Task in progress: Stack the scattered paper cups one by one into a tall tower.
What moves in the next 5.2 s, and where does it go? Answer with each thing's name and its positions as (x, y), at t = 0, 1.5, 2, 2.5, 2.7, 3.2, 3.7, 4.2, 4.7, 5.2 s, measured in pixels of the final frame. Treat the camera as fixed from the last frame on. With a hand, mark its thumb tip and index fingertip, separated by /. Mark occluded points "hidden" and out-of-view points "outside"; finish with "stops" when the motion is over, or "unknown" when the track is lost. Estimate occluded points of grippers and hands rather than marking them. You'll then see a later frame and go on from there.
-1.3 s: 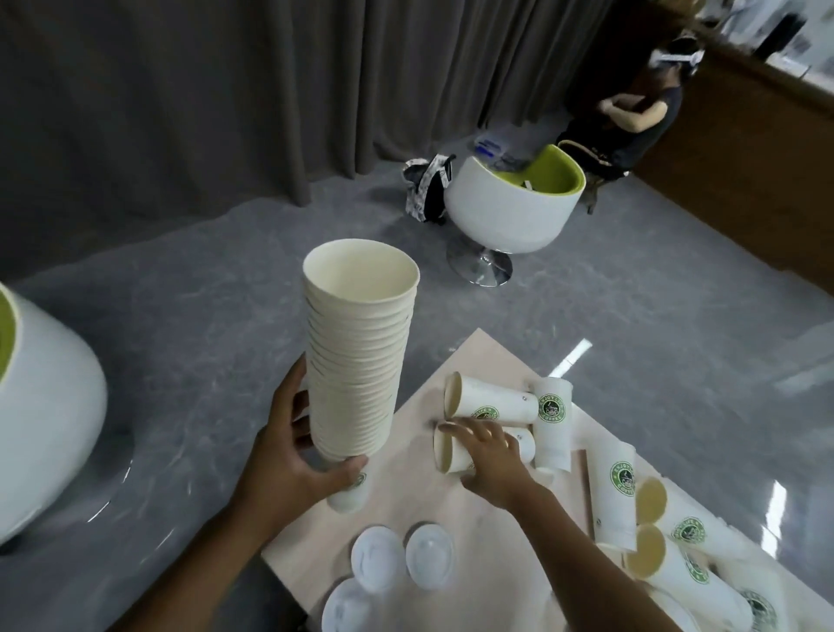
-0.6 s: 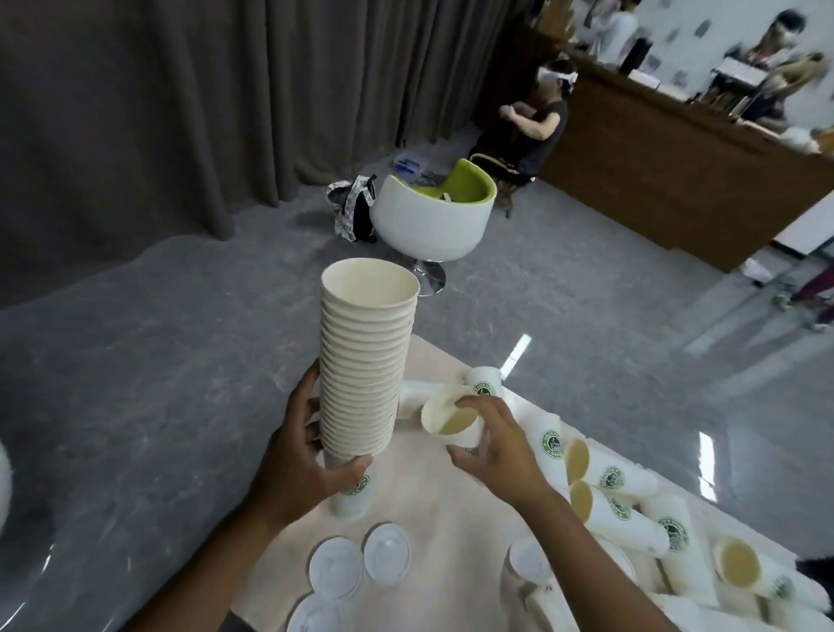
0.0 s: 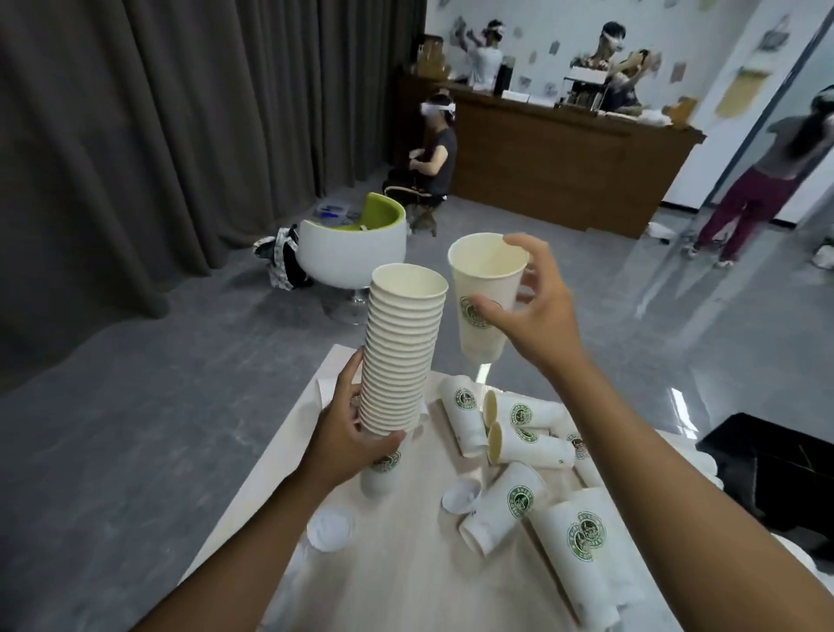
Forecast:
tall stack of paper cups: (397, 371) (476, 409) (450, 427) (454, 453) (450, 443) (451, 437) (449, 434) (442, 451) (441, 459) (457, 471)
white paper cup with green logo: (485, 295) (502, 320) (456, 341) hidden hidden hidden hidden hidden hidden hidden
white paper cup with green logo: (502, 508) (502, 508) (502, 508) (502, 508) (502, 508) (502, 508) (526, 484) (604, 338) (561, 315) (564, 315)
left hand: (405, 437)/(370, 351) (496, 482)/(445, 387) (465, 502)/(422, 416) (473, 539)/(436, 450) (475, 536)/(437, 451) (480, 518)/(430, 440) (474, 517)/(431, 433) (461, 527)/(420, 439) (471, 533)/(414, 443) (476, 539)/(418, 447)
right hand: (475, 303)/(503, 246) (510, 336)/(513, 278) (522, 379)/(529, 321) (550, 484)/(562, 444) (537, 494)/(550, 455) (539, 492)/(541, 476) (540, 482)/(549, 482) (627, 339)/(651, 334) (609, 275)/(625, 267) (611, 274)/(627, 261)

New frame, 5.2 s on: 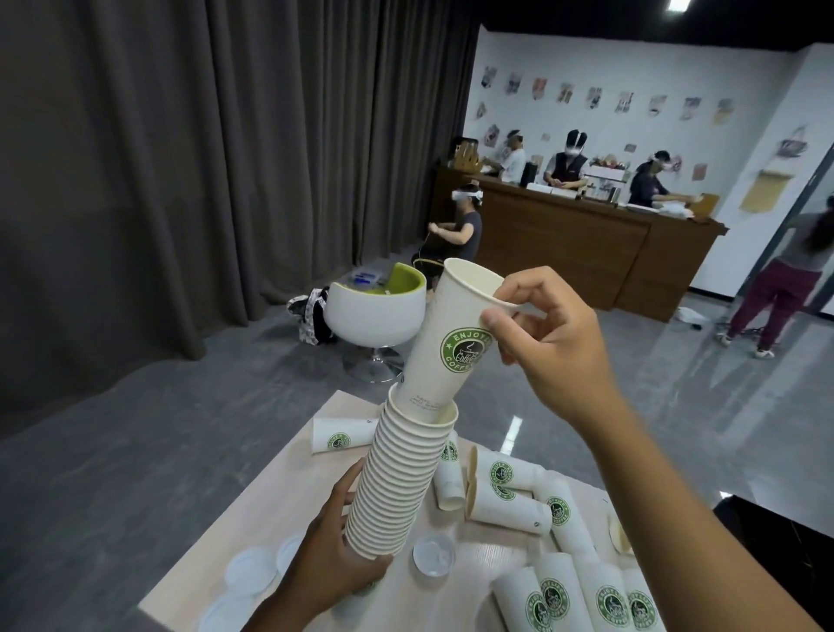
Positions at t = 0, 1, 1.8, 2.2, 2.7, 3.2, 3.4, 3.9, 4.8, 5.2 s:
tall stack of paper cups: (397, 489) (358, 452) (343, 374) (360, 366) (372, 363) (409, 404) (433, 427) (495, 448) (472, 420) (462, 417)
white paper cup with green logo: (450, 339) (373, 352) hidden hidden hidden hidden hidden hidden hidden hidden
white paper cup with green logo: (448, 469) (448, 469) (448, 469) (442, 463) (448, 447) (513, 347) (540, 301) (571, 255) (497, 301) (481, 302)
left hand: (405, 553)/(366, 463) (361, 526)/(328, 440) (337, 444)/(321, 379) (350, 431)/(338, 372) (362, 429)/(346, 370) (411, 472)/(387, 398) (437, 494)/(411, 411) (494, 519)/(466, 424) (472, 497)/(441, 406) (461, 493)/(425, 403)
right hand: (488, 313)/(497, 304) (422, 390)/(431, 345) (424, 457)/(453, 431) (427, 476)/(454, 443) (428, 461)/(464, 435) (494, 368)/(530, 350) (527, 329)/(561, 302) (549, 292)/(584, 258) (503, 314)/(545, 254) (484, 330)/(494, 287)

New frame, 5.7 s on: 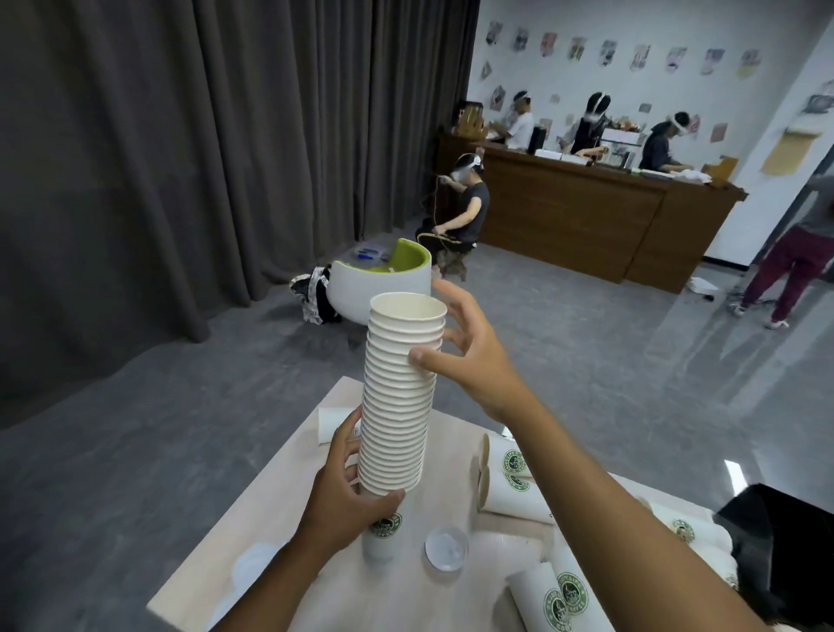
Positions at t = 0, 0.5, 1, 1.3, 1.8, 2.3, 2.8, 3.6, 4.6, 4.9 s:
tall stack of paper cups: (396, 414) (277, 366) (263, 340) (263, 337) (262, 334) (314, 342) (396, 386) (427, 393) (311, 349) (285, 338)
white paper cup with green logo: (335, 425) (335, 425) (335, 425) (340, 421) (338, 404) (399, 325) (489, 214) (447, 285) (319, 279) hidden
left hand: (408, 495)/(368, 411) (299, 432)/(260, 372) (272, 402)/(238, 345) (271, 393)/(240, 346) (272, 396)/(238, 343) (319, 409)/(290, 344) (398, 438)/(380, 387) (426, 478)/(402, 400) (320, 423)/(290, 357) (293, 403)/(261, 350)
right hand: (410, 352)/(434, 289) (350, 403)/(366, 349) (332, 416)/(332, 374) (333, 430)/(321, 393) (327, 416)/(328, 379) (383, 330)/(405, 284) (473, 206)/(535, 147) (453, 296)/(491, 224) (368, 400)/(387, 355) (350, 429)/(371, 390)

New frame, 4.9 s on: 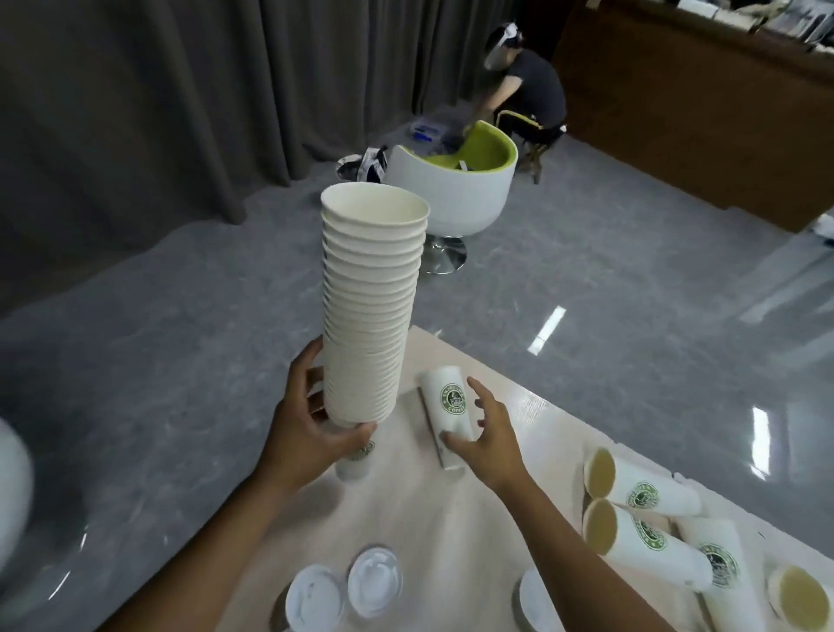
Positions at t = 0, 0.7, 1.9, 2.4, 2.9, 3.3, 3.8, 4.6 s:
tall stack of paper cups: (367, 323) (361, 321) hidden hidden outside outside outside (573, 389)
white paper cup with green logo: (448, 414) (468, 393) hidden hidden hidden hidden hidden hidden
right hand: (440, 438)/(469, 382) (453, 427)/(493, 376) unknown

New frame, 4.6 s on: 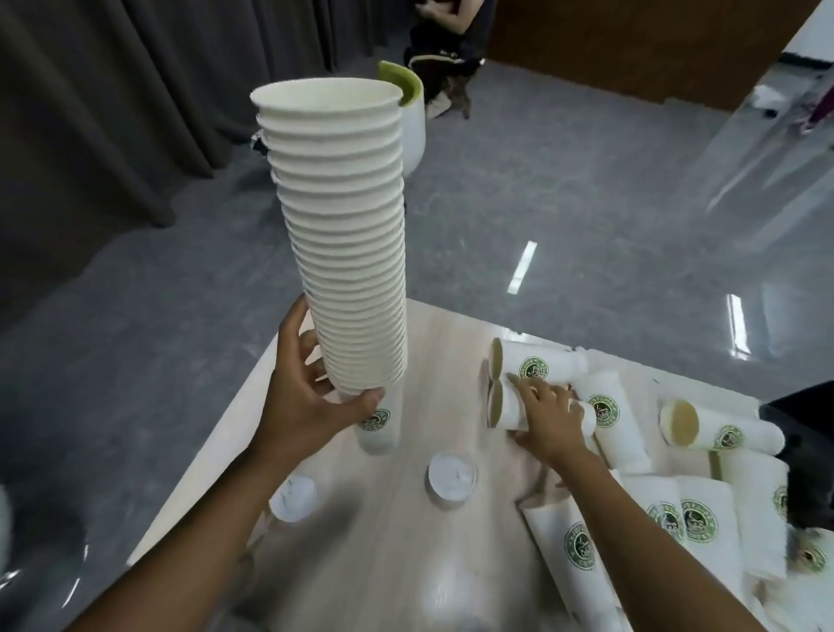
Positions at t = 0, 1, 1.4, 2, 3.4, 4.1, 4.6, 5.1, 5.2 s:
tall stack of paper cups: (349, 261) (594, 341) (819, 423) outside (610, 396) (555, 365) (558, 357) (514, 381) (505, 383)
white paper cup with green logo: (538, 410) outside hidden hidden (677, 178) hidden hidden hidden hidden
white paper cup with green logo: (569, 554) (569, 554) (569, 554) (569, 554) (569, 554) (563, 554) (578, 547) outside outside
left hand: (383, 402)/(322, 297) (582, 507)/(533, 343) (754, 589)/(740, 403) (770, 610)/(768, 432) (583, 530)/(564, 390) (546, 501)/(512, 368) (540, 484)/(514, 367) (504, 504)/(471, 372) (494, 499)/(462, 370)

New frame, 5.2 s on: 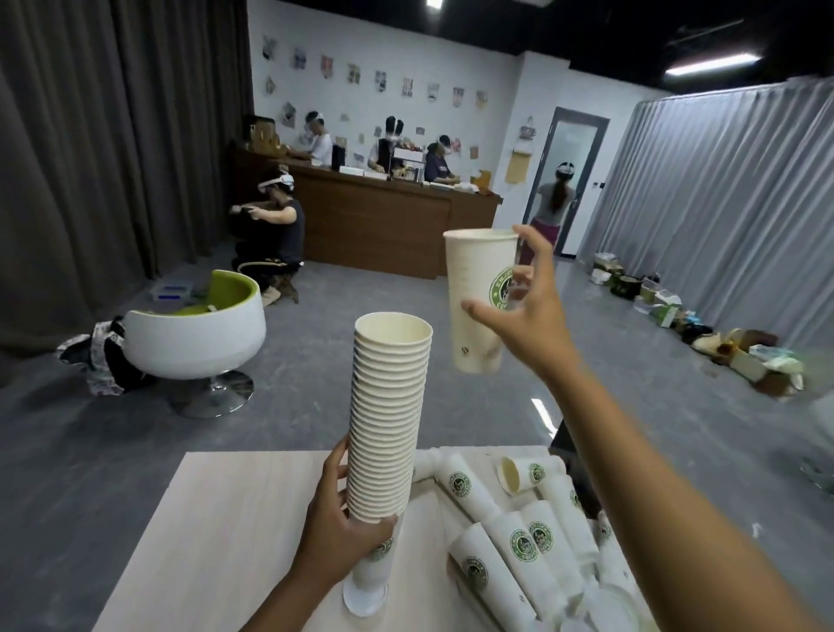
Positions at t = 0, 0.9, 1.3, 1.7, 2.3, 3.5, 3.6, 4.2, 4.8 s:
tall stack of paper cups: (384, 440) (379, 433) (388, 399) (412, 401) (415, 383) (399, 403) (398, 408) (387, 430) (371, 411)
white paper cup with green logo: (480, 300) (391, 285) (397, 298) (432, 310) hidden hidden hidden hidden hidden
white paper cup with green logo: (490, 576) (490, 576) (490, 576) (490, 576) (489, 573) (482, 361) (489, 329) (420, 257) (391, 305)
left hand: (399, 523)/(359, 439) (393, 508)/(354, 427) (400, 482)/(360, 399) (415, 487)/(382, 408) (449, 476)/(399, 414) (420, 483)/(380, 424) (419, 488)/(380, 425) (401, 494)/(359, 436) (388, 483)/(346, 431)
right hand: (468, 306)/(513, 231) (384, 314)/(433, 255) (394, 338)/(418, 286) (450, 349)/(485, 294) (488, 582)/(485, 519) (475, 382)/(513, 310) (481, 349)/(527, 274) (404, 291)/(463, 192) (387, 327)/(388, 272)

